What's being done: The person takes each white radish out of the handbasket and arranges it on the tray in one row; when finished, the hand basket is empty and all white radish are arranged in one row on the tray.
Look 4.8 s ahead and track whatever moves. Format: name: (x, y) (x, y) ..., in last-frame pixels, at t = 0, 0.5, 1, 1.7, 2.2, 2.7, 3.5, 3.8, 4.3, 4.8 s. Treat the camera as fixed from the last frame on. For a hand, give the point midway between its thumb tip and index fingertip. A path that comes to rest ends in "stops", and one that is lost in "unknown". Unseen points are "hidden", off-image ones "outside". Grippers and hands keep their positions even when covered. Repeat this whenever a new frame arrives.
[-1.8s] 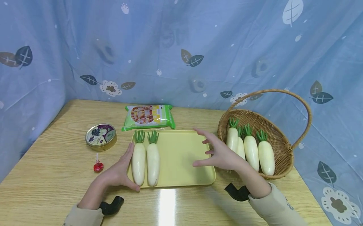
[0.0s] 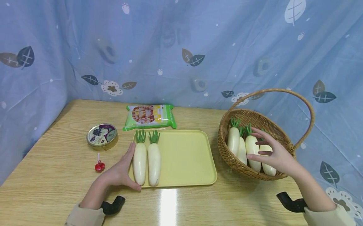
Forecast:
white radish with green top: (268, 158) (268, 158) (268, 158) (268, 158) (268, 157) (267, 157) (265, 149) (263, 146) (264, 140) (250, 145)
right hand: (252, 141) (259, 142) (262, 144) (264, 146) (264, 151) (263, 150) (264, 140) (264, 136) (264, 130) (249, 134)

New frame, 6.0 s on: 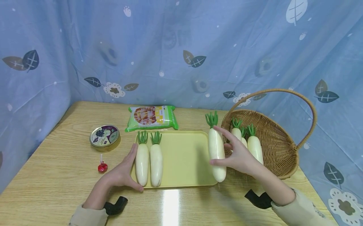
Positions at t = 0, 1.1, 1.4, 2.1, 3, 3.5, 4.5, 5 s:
white radish with green top: (217, 153) (194, 154) (189, 155) (180, 159) (172, 162) (169, 162) stops
right hand: (213, 144) (190, 146) (185, 147) (175, 153) (166, 156) (163, 157) (165, 156) (169, 151)

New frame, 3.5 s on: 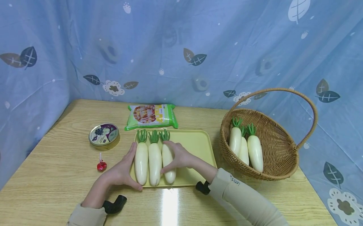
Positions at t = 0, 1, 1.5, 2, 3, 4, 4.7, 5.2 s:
right hand: (162, 157) (165, 155) (169, 151) (176, 147) (218, 136) (248, 137) (256, 140) (257, 142)

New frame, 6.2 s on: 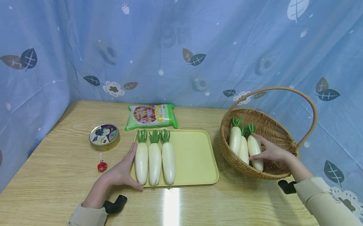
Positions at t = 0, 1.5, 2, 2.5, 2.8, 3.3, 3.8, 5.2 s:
white radish with green top: (255, 152) (260, 147) (264, 144) (263, 144) (260, 146) (253, 152) (243, 159) (206, 164)
right hand: (253, 145) (260, 141) (266, 137) (264, 135) (261, 137) (253, 143) (242, 150) (203, 157)

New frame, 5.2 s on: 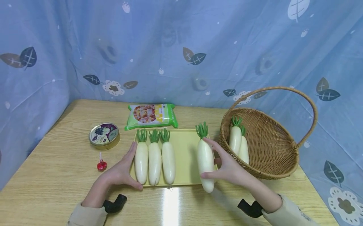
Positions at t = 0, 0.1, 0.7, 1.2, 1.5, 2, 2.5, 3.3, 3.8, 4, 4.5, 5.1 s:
white radish with green top: (206, 163) (204, 163) (192, 160) (184, 161) stops
right hand: (203, 157) (201, 156) (189, 154) (181, 156) (180, 155) (179, 156) (178, 155) (183, 153) (189, 149) (193, 146) (201, 141) (221, 134)

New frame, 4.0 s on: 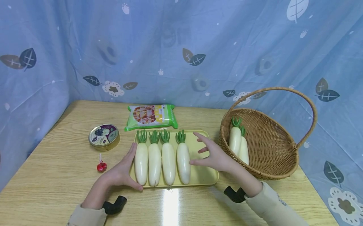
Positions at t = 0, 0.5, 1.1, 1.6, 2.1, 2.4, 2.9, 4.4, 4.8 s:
right hand: (193, 147) (201, 142) (221, 135) (233, 134) (241, 135) (244, 137) (245, 140) (243, 147) (245, 147)

